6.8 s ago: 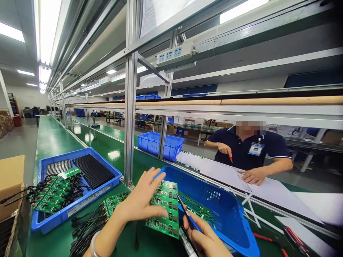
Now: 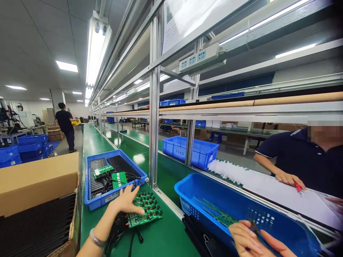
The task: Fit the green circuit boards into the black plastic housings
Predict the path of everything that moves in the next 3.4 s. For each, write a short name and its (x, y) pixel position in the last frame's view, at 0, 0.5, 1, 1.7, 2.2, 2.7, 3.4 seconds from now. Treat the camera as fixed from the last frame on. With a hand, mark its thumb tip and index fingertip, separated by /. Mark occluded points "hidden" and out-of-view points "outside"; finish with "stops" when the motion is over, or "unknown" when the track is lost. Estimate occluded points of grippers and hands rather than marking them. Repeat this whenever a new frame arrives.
blue-handled pliers: hidden hidden (210, 227) (244, 227) (232, 227) (233, 231) (237, 217)
green circuit board panel with black cables: (119, 179) (119, 176) (153, 161) (219, 217) (200, 209) (202, 210) (194, 200)
left hand: (142, 216)/(138, 186) (134, 173)/(132, 170) (134, 153)/(137, 149) outside/(225, 204) (200, 237)/(204, 184) (200, 236)/(209, 186) (197, 225)/(198, 175)

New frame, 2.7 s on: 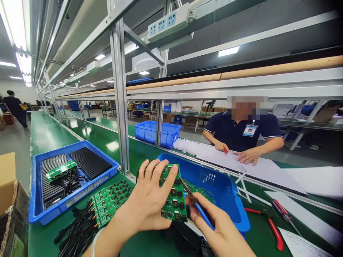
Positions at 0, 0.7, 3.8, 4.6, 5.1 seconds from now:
blue-handled pliers: (196, 203) (198, 189) hidden hidden (198, 197)
green circuit board panel with black cables: (171, 193) (164, 183) (101, 210) stops
green circuit board panel with black cables: (61, 170) (61, 170) hidden hidden (83, 157)
left hand: (170, 216)/(177, 168) (167, 205)/(167, 158) unknown
right hand: (189, 210)/(184, 206) (193, 199)/(189, 192) unknown

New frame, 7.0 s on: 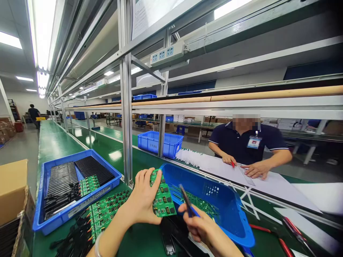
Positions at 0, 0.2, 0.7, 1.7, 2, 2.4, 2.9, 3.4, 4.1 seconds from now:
blue-handled pliers: (189, 206) (185, 219) (189, 213) hidden hidden hidden (190, 208) (192, 213) (187, 217)
green circuit board panel with black cables: (161, 194) (160, 194) (160, 193) (108, 216) stops
green circuit board panel with black cables: (89, 185) (89, 185) (89, 185) (89, 185) (90, 187) (91, 186) (154, 183) (172, 210) (162, 192)
left hand: (160, 216)/(163, 172) (158, 216)/(161, 171) (161, 219)/(161, 168) (104, 206)/(103, 188) (91, 186)/(90, 182) (91, 183)/(90, 177) (145, 204)/(152, 160) (162, 241)/(171, 179) (156, 214)/(160, 169)
right hand: (188, 219)/(181, 209) (187, 233)/(179, 226) (200, 237)/(191, 225) unknown

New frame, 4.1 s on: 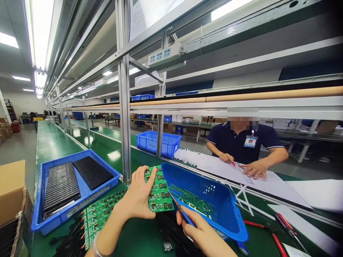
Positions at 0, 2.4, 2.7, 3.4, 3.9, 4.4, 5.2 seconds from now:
blue-handled pliers: (183, 213) (221, 231) stops
green circuit board panel with black cables: (159, 190) outside outside outside outside outside outside
left hand: (154, 212)/(157, 168) outside outside outside outside outside outside

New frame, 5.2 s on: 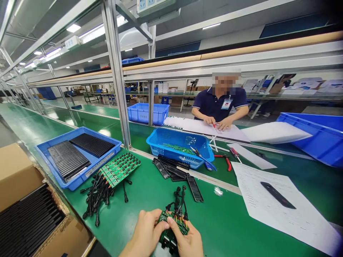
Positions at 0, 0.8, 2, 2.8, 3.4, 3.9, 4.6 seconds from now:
green circuit board panel with black cables: (121, 168) (121, 168) (141, 189) (159, 203) (154, 193) (150, 197) (154, 192)
left hand: (166, 222)/(159, 230) (157, 245)/(154, 200) (121, 199)/(118, 198) (159, 202)/(155, 193) (158, 193)/(155, 193) (150, 191)/(149, 181) (153, 192)/(152, 189)
right hand: (168, 216)/(167, 215) (159, 224)/(159, 224) (168, 175)/(158, 181) (169, 187)/(161, 188) (155, 186)/(152, 183) (155, 181)/(147, 181) (153, 182)/(150, 182)

